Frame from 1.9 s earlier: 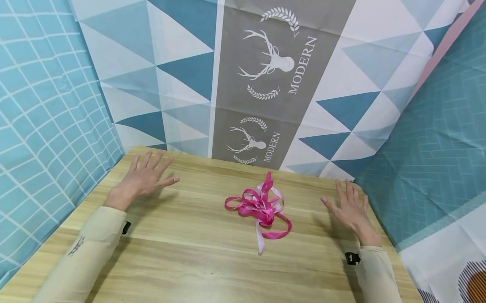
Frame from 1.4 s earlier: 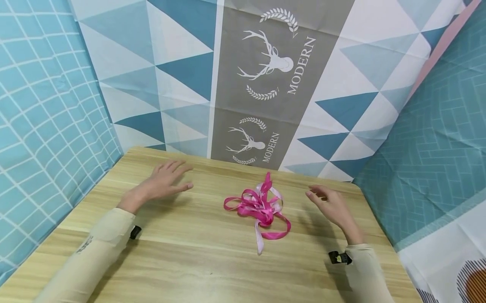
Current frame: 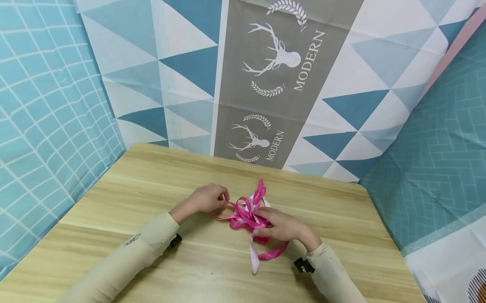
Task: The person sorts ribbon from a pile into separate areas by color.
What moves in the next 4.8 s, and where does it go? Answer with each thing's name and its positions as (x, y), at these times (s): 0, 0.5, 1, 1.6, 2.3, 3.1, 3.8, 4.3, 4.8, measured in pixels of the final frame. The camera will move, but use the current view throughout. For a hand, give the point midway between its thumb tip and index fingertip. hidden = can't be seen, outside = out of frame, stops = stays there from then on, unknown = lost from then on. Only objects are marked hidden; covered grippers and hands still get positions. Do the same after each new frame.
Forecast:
hot pink satin ribbon: (237, 212) (233, 213) (233, 212) (241, 207) (198, 171) (251, 156) (247, 162) (248, 166) (248, 167)
hot pink satin ribbon: (247, 214) (248, 221) (244, 227) stops
hot pink satin ribbon: (257, 224) (258, 234) (249, 242) stops
pale pink satin ribbon: (254, 209) (258, 217) (266, 218) stops
pale pink satin ribbon: (252, 242) (249, 243) (236, 220) stops
left hand: (222, 205) (227, 192) (232, 184) (237, 183) (206, 159) (176, 149) (171, 151) (171, 154) unknown
right hand: (249, 224) (248, 199) (241, 194) (268, 180) (317, 165) (326, 169) (316, 174) (312, 179) (317, 171)

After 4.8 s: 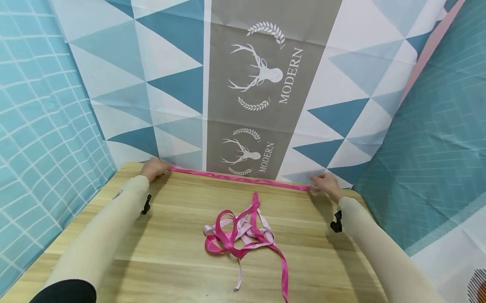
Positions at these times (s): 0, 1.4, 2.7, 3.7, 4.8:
hot pink satin ribbon: (229, 242) (221, 248) (237, 239) (226, 223) (243, 173)
right hand: (309, 179) (269, 206) (260, 206) (292, 191) (335, 181)

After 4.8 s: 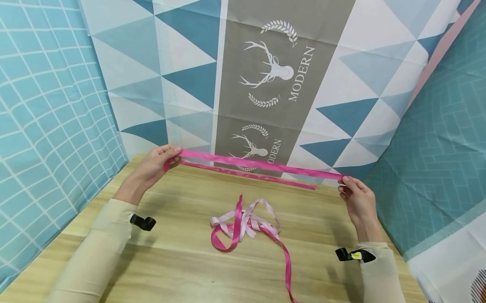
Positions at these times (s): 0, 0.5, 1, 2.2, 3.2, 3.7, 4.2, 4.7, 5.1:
hot pink satin ribbon: (254, 164) (247, 172) (247, 176) (245, 182) (241, 183) stops
left hand: (174, 153) (164, 161) (166, 164) (162, 163) (224, 245) (227, 250) (230, 243) (229, 242) (227, 237)
right hand: (341, 178) (328, 190) (321, 192) (324, 193) (299, 186) (283, 195) (246, 217) (242, 233) (255, 219)

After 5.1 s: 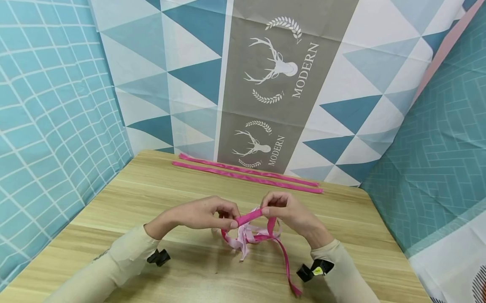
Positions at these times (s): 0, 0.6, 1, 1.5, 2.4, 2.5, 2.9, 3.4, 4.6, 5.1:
hot pink satin ribbon: (237, 222) (226, 198) (223, 187) (237, 175) (259, 170) (258, 172) (251, 171) (245, 176) (243, 183) (244, 183)
left hand: (232, 230) (218, 205) (212, 190) (204, 175) (171, 161) (167, 162) (160, 157) (160, 161) (159, 166) (149, 155)
right hand: (259, 213) (284, 189) (300, 182) (308, 179) (323, 180) (323, 183) (324, 186) (326, 191) (321, 192) (326, 189)

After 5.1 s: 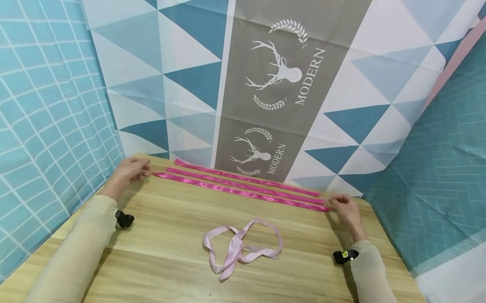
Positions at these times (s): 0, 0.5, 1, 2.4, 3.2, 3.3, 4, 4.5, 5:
pale pink satin ribbon: (252, 223) (252, 223) (252, 223) (257, 227) (260, 226) (261, 225) (262, 213) (255, 210) (248, 200)
left hand: (142, 161) (154, 151) (208, 198) (246, 231) (245, 234) (244, 231) (218, 203) (185, 191) (163, 182)
right hand: (329, 199) (327, 191) (301, 205) (259, 239) (265, 234) (268, 234) (288, 231) (305, 232) (317, 219)

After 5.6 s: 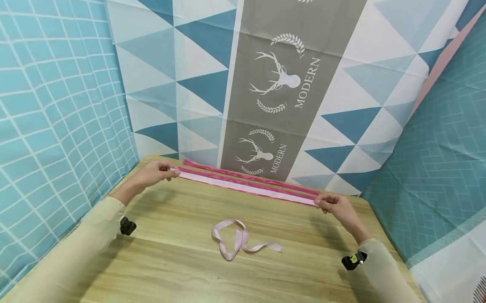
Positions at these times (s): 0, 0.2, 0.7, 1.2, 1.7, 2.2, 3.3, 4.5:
pale pink satin ribbon: (248, 189) (247, 188) (243, 192) (240, 196) stops
left hand: (172, 175) (174, 174) (172, 180) (166, 184) (166, 185) (165, 169) (209, 211) (230, 222)
right hand: (313, 203) (310, 201) (304, 208) (301, 211) (301, 211) (306, 205) (246, 227) (241, 224)

